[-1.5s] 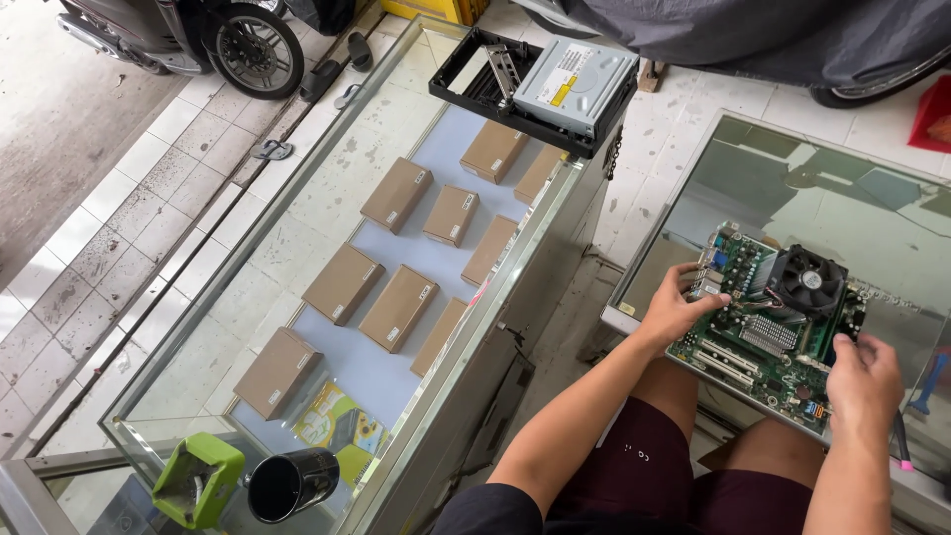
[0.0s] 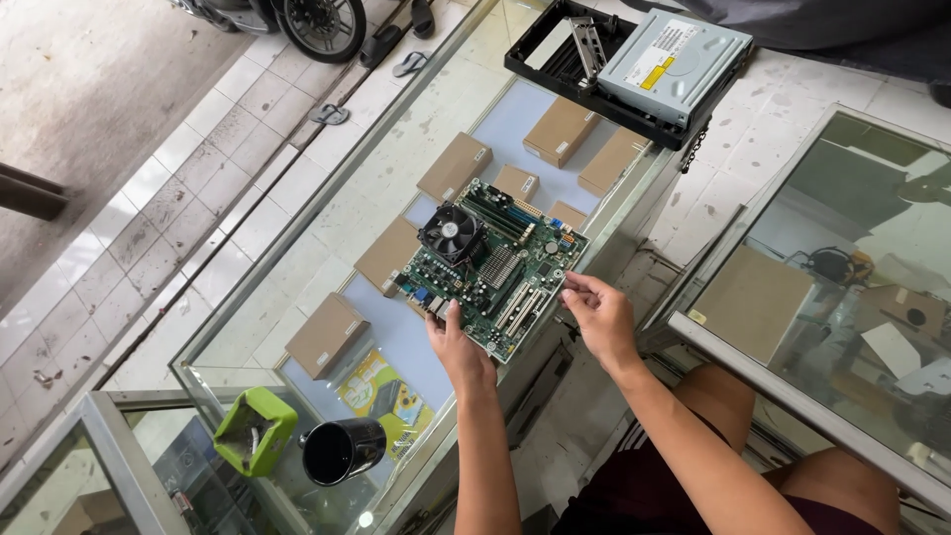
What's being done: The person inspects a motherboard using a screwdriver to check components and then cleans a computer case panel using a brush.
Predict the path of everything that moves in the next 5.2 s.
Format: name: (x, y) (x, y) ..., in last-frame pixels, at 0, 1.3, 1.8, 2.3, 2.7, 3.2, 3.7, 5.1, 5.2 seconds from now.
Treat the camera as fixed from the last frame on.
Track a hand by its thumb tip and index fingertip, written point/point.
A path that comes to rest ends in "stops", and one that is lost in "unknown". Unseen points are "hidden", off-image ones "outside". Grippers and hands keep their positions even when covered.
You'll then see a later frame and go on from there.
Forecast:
green motherboard with fan: (490, 270) (488, 251) (483, 256) stops
silver optical drive: (673, 65) (666, 64) (658, 91) (583, 166) (567, 176) stops
metal I/O shield plate: (587, 46) (587, 46) (587, 46) (587, 46) (587, 46) (584, 42) (578, 23) (516, 194) (516, 194)
left hand: (458, 307)/(430, 319) (534, 314)/(492, 282) (531, 312)/(492, 287) (530, 316)/(492, 289) stops
right hand: (567, 293)/(569, 274) (688, 72)/(710, 84) (688, 117)/(691, 122) (605, 187)/(604, 193) (609, 166)/(630, 165) (583, 71)/(602, 63) (621, 49)/(620, 54) (572, 123)/(571, 128) (589, 83)/(590, 90)

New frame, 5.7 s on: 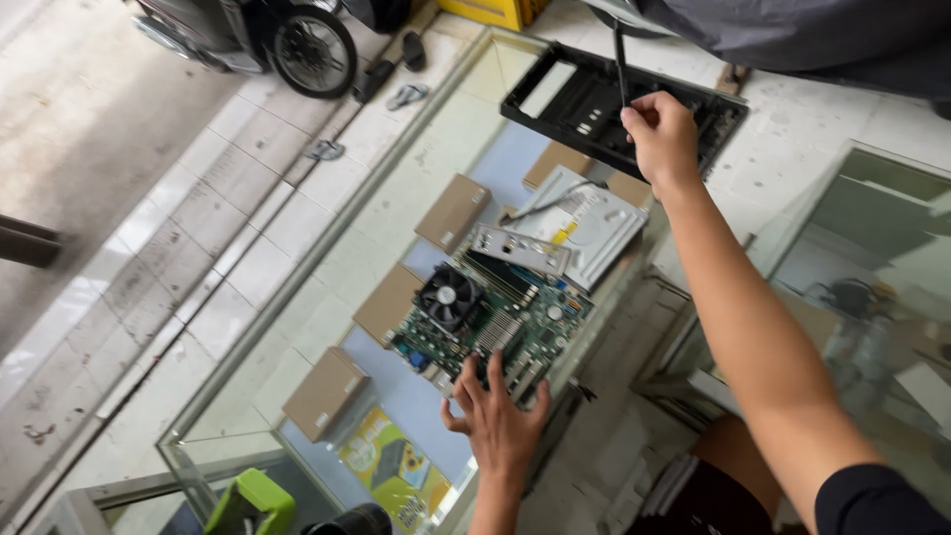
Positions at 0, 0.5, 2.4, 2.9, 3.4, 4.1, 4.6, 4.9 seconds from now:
thin flat black strip: (621, 65) (706, 486) hidden hidden hidden hidden hidden hidden
black computer case front panel: (617, 113) (617, 113) (617, 113) (617, 113) (651, 133) (789, 247) (876, 327) (793, 340)
left hand: (545, 387)/(499, 359) (563, 399)/(516, 376) (787, 488)/(784, 457) (688, 197)/(679, 189) (703, 195)/(665, 209) (831, 399)/(738, 342) (930, 502)/(841, 414) (755, 362)/(738, 331)
right hand: (627, 114)/(630, 117) (699, 503)/(695, 499) unknown

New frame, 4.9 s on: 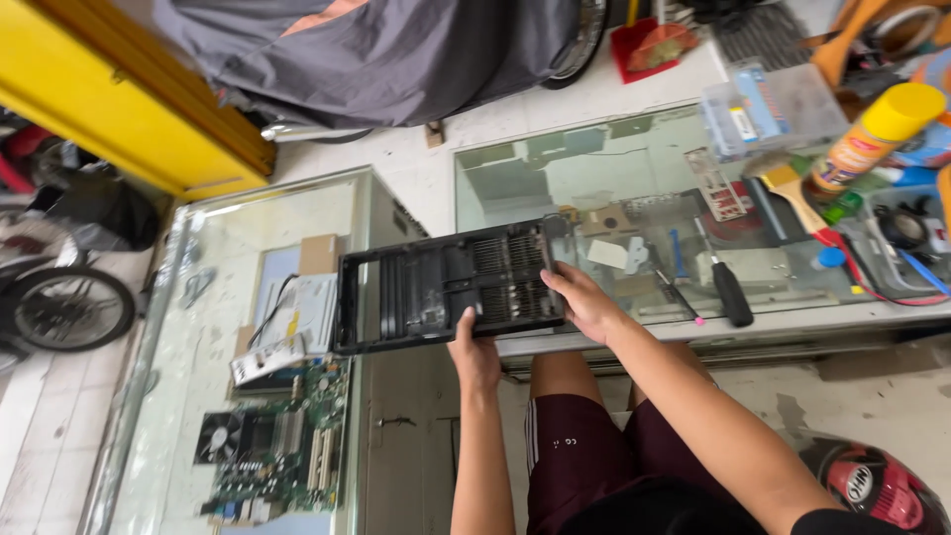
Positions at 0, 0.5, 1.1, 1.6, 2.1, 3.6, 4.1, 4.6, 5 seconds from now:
black computer case front panel: (453, 285) (433, 249) (304, 194) (307, 157) (321, 148) (327, 141) (329, 142) (345, 145) (343, 153)
wooden-handled yellow paintbrush: (795, 198) (785, 186) (634, 168) (425, 149) (401, 211) (408, 208) (406, 219) (393, 186) (403, 149)
left hand: (466, 311)/(454, 299) (462, 259)/(446, 253) (348, 220)/(329, 213) (318, 197)/(315, 203) (325, 185)/(331, 202) (330, 185)/(334, 205) (331, 186)/(334, 206) (343, 193)/(347, 210) (341, 200)/(348, 218)
right hand: (543, 272)/(542, 264) (798, 213)/(814, 200) (668, 189)/(663, 172) (451, 171)/(442, 157) (425, 206)/(415, 204) (428, 210)/(423, 208) (427, 211)/(423, 210) (424, 185)/(416, 182) (424, 182)/(414, 177)

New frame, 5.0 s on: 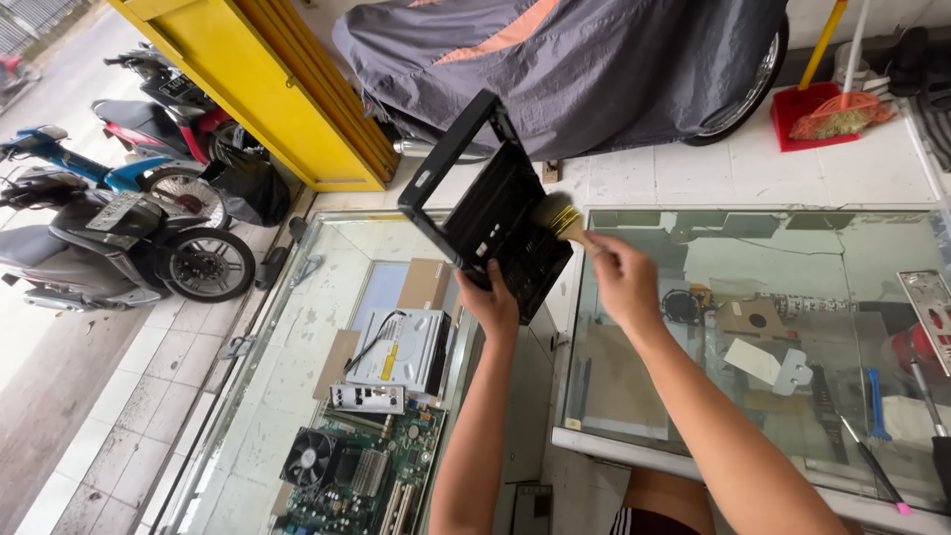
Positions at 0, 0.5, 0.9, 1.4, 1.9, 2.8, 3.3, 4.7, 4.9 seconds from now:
black computer case front panel: (490, 205) (474, 213) (470, 209) (455, 198) (466, 215) (487, 239) (489, 246) (488, 232) (498, 235)
wooden-handled yellow paintbrush: (569, 226) (563, 291) (582, 264) (563, 288) (553, 297) (506, 227) (505, 318) (564, 312) (579, 195)
left hand: (483, 260)/(485, 278) (471, 261)/(472, 278) (472, 268)/(469, 280) (455, 257)/(456, 273) (460, 263)/(457, 269) (462, 276)/(465, 267) (454, 279)/(469, 279) (457, 277)/(465, 273) (467, 281)/(474, 279)
right hand: (584, 266)/(572, 256) (597, 306)/(587, 297) (591, 311)/(587, 303) (590, 326)/(574, 315) (577, 306)/(568, 299) (542, 276)/(519, 247) (542, 327)/(517, 318) (584, 336)/(572, 318) (599, 248)/(588, 220)

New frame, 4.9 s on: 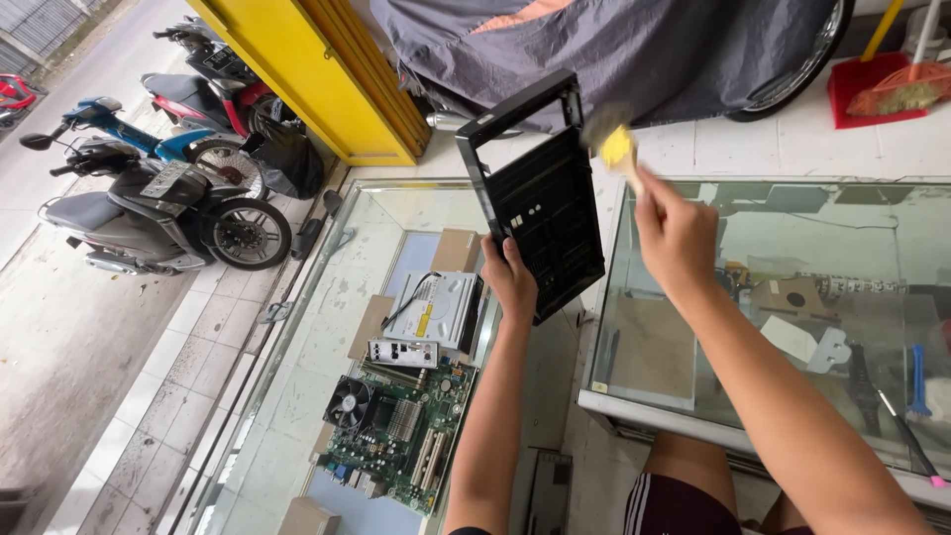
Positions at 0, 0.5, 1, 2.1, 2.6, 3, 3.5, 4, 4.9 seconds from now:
black computer case front panel: (535, 196) (552, 203) (547, 204) (517, 197) (505, 187) (500, 184) (507, 183) (503, 180) (537, 229)
wooden-handled yellow paintbrush: (620, 152) (535, 180) (546, 194) (539, 279) (561, 291) (574, 290) (560, 294) (613, 253) (577, 257)
left hand: (503, 241)/(509, 239) (514, 240)/(517, 238) (513, 244)/(515, 244) (492, 249)/(489, 241) (477, 246)/(477, 234) (477, 259)/(470, 245) (486, 262)/(477, 248) (490, 258)/(479, 247) (507, 264)/(512, 261)
right hand: (637, 205)/(628, 177) (581, 207)/(566, 179) (587, 230)/(570, 211) (584, 305)/(566, 290) (599, 312)/(588, 302) (600, 310)/(597, 302) (599, 303)/(586, 296) (616, 301)/(611, 293) (622, 269)/(605, 258)

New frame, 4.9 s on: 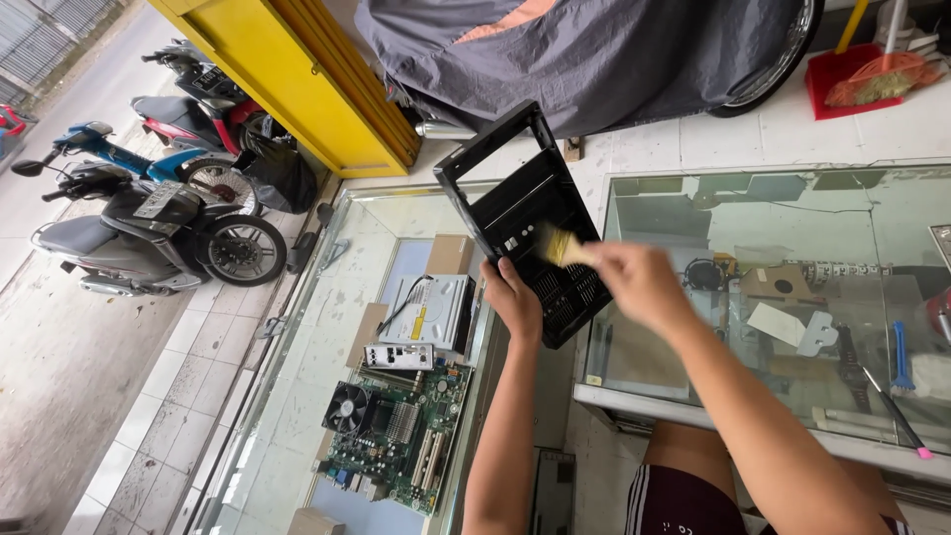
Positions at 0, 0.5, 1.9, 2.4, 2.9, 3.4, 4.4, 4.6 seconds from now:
black computer case front panel: (525, 223) (515, 213) (491, 193) (491, 188) (499, 199) (513, 204) (556, 222) (547, 230)
wooden-handled yellow paintbrush: (565, 248) (555, 198) (568, 293) (576, 259) (581, 228) (580, 183) (537, 157) (559, 148)
left hand: (498, 259)/(503, 257) (492, 259)/(495, 260) (472, 267)/(466, 251) (476, 266)/(472, 252) (485, 271)/(476, 257) (491, 270)/(485, 257) (515, 270)/(522, 268) (504, 274)/(514, 270)
right hand: (609, 257)/(592, 247) (586, 241)/(567, 222) (596, 312)/(584, 303) (613, 286)/(599, 274) (631, 243)/(619, 227) (592, 241)/(574, 239) (556, 210)/(542, 190) (565, 216)/(552, 201)

